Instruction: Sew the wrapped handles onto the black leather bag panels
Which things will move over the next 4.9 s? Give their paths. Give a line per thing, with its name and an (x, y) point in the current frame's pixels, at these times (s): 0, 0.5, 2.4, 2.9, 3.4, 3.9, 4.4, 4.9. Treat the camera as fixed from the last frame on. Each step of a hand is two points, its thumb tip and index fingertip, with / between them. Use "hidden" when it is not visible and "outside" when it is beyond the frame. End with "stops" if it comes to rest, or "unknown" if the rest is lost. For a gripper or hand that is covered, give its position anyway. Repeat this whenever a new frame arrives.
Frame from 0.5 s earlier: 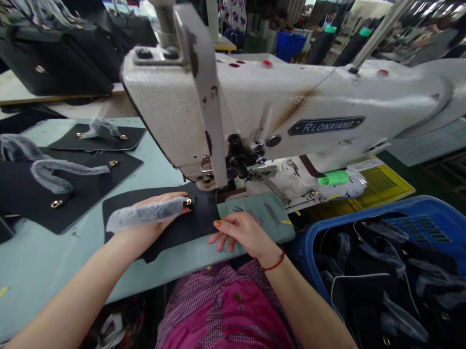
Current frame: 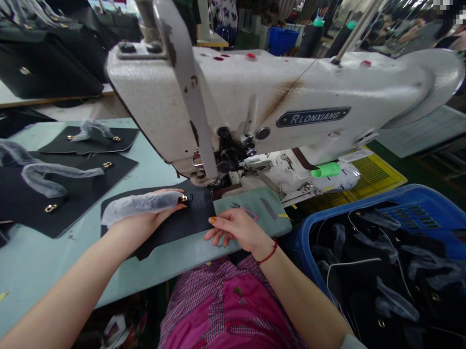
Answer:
black leather panel with wrapped handle: (159, 219) (152, 218) (167, 195) (160, 204) (164, 203) (162, 205) (157, 205) hidden
right hand: (211, 219)/(209, 233) (212, 220)/(213, 237) (205, 191)/(210, 209) (207, 192)/(211, 208) (208, 193)/(210, 208) (214, 206)/(213, 215) (214, 220)/(212, 228) (212, 227)/(209, 235)

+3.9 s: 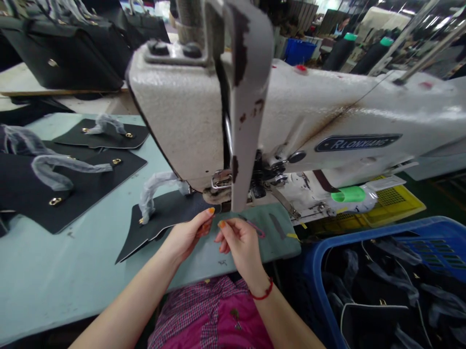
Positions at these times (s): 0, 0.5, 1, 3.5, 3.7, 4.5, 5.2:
black leather panel with wrapped handle: (166, 215) (161, 214) hidden (208, 262) (213, 272) (210, 282) (209, 267)
right hand: (222, 222)/(219, 231) (220, 236)/(215, 244) (216, 244)/(212, 251) (220, 255)/(230, 269) (219, 259)/(217, 267) (224, 263)/(234, 287) (221, 233)/(230, 254)

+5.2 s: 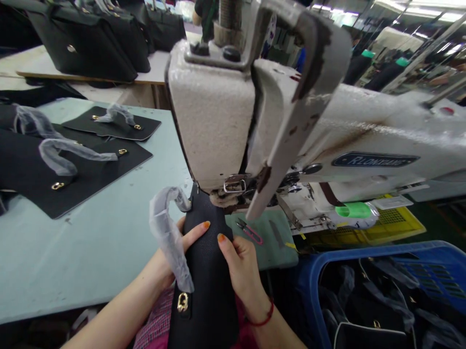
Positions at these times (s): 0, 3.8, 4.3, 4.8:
black leather panel with wrapped handle: (205, 269) (178, 214) (178, 211) (193, 222)
right hand: (221, 236)/(228, 258) (213, 206)/(202, 222) (210, 206)/(200, 224) (212, 210)/(218, 229)

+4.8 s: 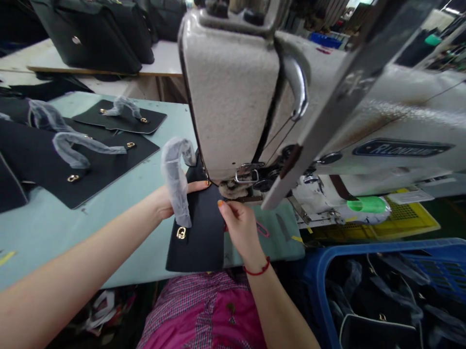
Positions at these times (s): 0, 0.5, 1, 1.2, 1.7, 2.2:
black leather panel with wrapped handle: (202, 213) (209, 214) (206, 216) (206, 215) (205, 209) (208, 204)

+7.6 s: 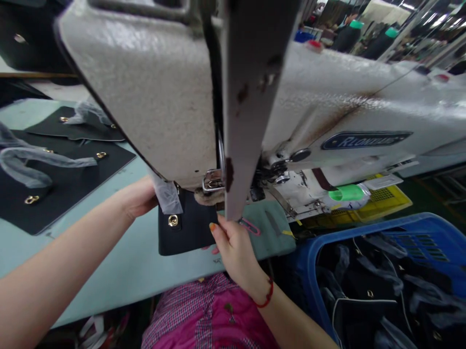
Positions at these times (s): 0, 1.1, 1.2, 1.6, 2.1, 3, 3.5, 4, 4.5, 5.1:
black leather panel with wrapped handle: (188, 206) (188, 213) (187, 212) (188, 210) (186, 204) (171, 195) (164, 193) (158, 221) (155, 221) (156, 224)
right hand: (212, 224)/(202, 225) (216, 245)/(211, 256) (215, 240)/(213, 256) (216, 236)/(214, 253) (214, 225)/(212, 241) (212, 226)/(206, 240) (215, 229)/(210, 242) (231, 225)/(223, 231) (205, 207)/(213, 228) (208, 209)/(218, 226)

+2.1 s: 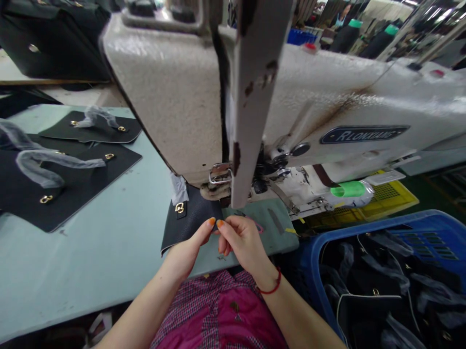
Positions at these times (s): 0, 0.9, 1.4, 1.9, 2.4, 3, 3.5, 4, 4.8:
black leather panel with wrapped handle: (191, 202) (177, 193) (170, 191) (164, 218) (162, 217) (163, 221) (162, 230) (155, 237) (159, 231)
left hand: (209, 220)/(212, 229) (208, 194)/(196, 208) (206, 192)/(202, 208) (206, 199)/(214, 198) (164, 281)/(164, 259) (191, 238)/(197, 197) (199, 236)/(196, 198) (200, 236)/(195, 196) (198, 218)/(192, 196)
right hand: (219, 221)/(217, 237) (217, 222)/(211, 236) (220, 225)/(215, 238) (234, 221)/(227, 228) (209, 204)/(217, 225) (213, 206)/(222, 223) (219, 212)/(230, 229) (221, 219)/(230, 236) (223, 217)/(226, 234)

